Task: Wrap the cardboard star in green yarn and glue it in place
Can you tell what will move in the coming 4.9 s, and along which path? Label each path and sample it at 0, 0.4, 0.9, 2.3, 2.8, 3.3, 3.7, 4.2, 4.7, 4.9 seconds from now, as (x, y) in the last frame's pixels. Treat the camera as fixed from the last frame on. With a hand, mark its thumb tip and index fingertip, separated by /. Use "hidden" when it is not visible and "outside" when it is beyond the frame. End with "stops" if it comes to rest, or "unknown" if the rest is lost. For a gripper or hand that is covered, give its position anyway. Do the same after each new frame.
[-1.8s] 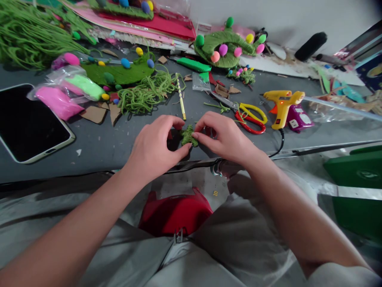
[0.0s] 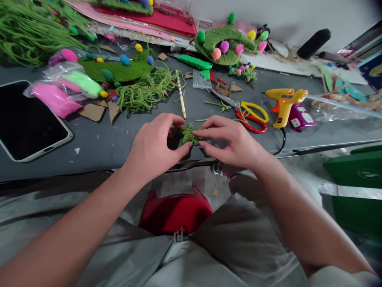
right hand: (204, 144)/(193, 139) (205, 144)/(194, 141) (205, 143)/(194, 139) (204, 138)/(192, 136) (201, 138)/(192, 138) (199, 136)/(197, 138) stops

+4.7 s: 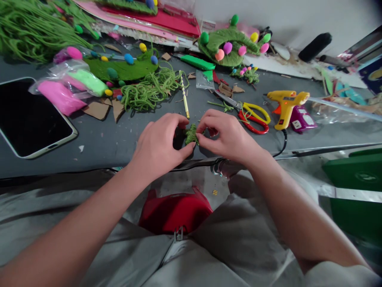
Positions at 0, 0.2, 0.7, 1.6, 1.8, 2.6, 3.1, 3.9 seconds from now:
left hand: (190, 143)/(187, 126) (191, 144)/(187, 127) (190, 143)/(187, 126) (189, 142)/(184, 125) (189, 140)/(182, 123) (188, 137)/(183, 122) stops
right hand: (202, 136)/(199, 138) (202, 136)/(199, 138) (202, 137)/(197, 138) (207, 143)/(200, 132) (205, 142)/(199, 129) (202, 147)/(191, 131) (202, 147)/(193, 127) (202, 149)/(190, 132)

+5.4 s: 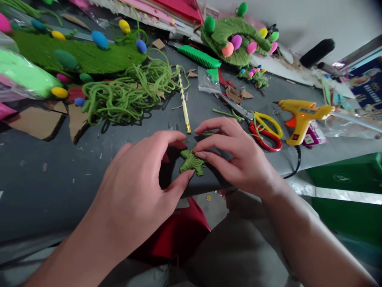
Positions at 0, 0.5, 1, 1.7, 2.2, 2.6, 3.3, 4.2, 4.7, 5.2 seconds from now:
right hand: (204, 151)/(197, 154) (208, 144)/(206, 151) (199, 160)/(203, 162) (210, 175)/(193, 160) (211, 177)/(194, 162) (214, 178)/(197, 157) (209, 178)/(194, 160) (208, 178)/(195, 155) (209, 181)/(200, 150) (206, 182)/(196, 155)

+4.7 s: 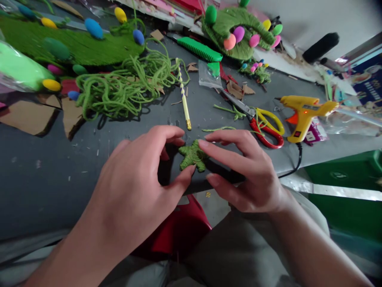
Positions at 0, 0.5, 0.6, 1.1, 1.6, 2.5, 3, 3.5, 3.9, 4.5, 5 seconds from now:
left hand: (187, 163)/(183, 135) (187, 163)/(183, 135) (187, 164)/(183, 136) (187, 163)/(183, 135) (186, 163)/(184, 136) (184, 162)/(182, 136) (184, 163)/(182, 136) (187, 165)/(182, 134) (184, 167)/(189, 134) (182, 160)/(177, 127) (185, 165)/(177, 126)
right hand: (210, 178)/(200, 146) (206, 179)/(197, 152) (207, 179)/(196, 151) (205, 180)/(196, 150) (203, 182)/(194, 151) (204, 182)/(196, 153) (202, 182)/(195, 148) (209, 167)/(206, 135) (211, 156)/(206, 142) (260, 113)/(271, 138) (204, 157)/(204, 153)

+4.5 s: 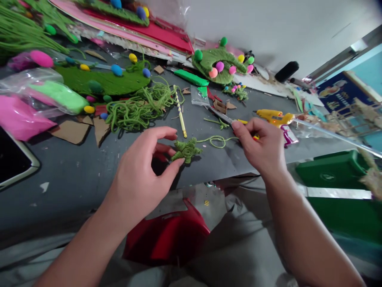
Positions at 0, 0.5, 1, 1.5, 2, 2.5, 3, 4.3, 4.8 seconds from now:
green yarn-wrapped star: (187, 150) (187, 153) (185, 147) (184, 146) (184, 146) (185, 148) (187, 150) (199, 141) (201, 144)
left hand: (181, 159)/(177, 135) (183, 162)/(177, 135) (191, 163)/(181, 139) (185, 157)/(178, 139) (183, 160)/(177, 139) (186, 159)/(179, 143) (188, 163)/(190, 147) (194, 154)/(188, 149) (189, 141)/(185, 146)
right hand: (234, 124)/(245, 141) (196, 155)/(196, 153) (193, 150)/(196, 151) (203, 141)/(203, 146) (246, 111)/(243, 135) (255, 109)/(252, 108) (193, 156)/(192, 149) (207, 141)/(207, 136) (207, 144)/(208, 139)

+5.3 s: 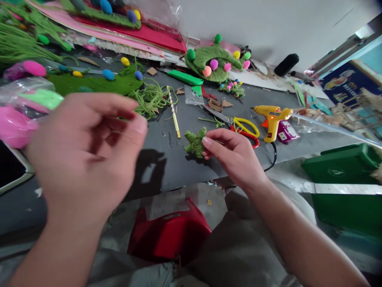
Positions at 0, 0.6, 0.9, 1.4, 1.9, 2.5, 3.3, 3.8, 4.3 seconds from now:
green yarn-wrapped star: (196, 143) (193, 148) (195, 149) (193, 148) (192, 148) (192, 151) (191, 151) (189, 152) (195, 148)
left hand: (146, 118)/(139, 102) (190, 150)/(198, 138) (187, 148)/(191, 144) (174, 139)/(178, 145) (171, 131)/(170, 147) (184, 150)/(187, 151) (178, 146)/(181, 152) (171, 136)/(170, 139) unknown
right hand: (201, 143)/(204, 139) (197, 148)/(198, 145) (196, 148)/(198, 147) (199, 145)/(201, 145) (199, 145)/(200, 146) (193, 153)/(196, 149) (194, 149)/(197, 149) (193, 151)/(197, 150) (202, 146)/(204, 145)

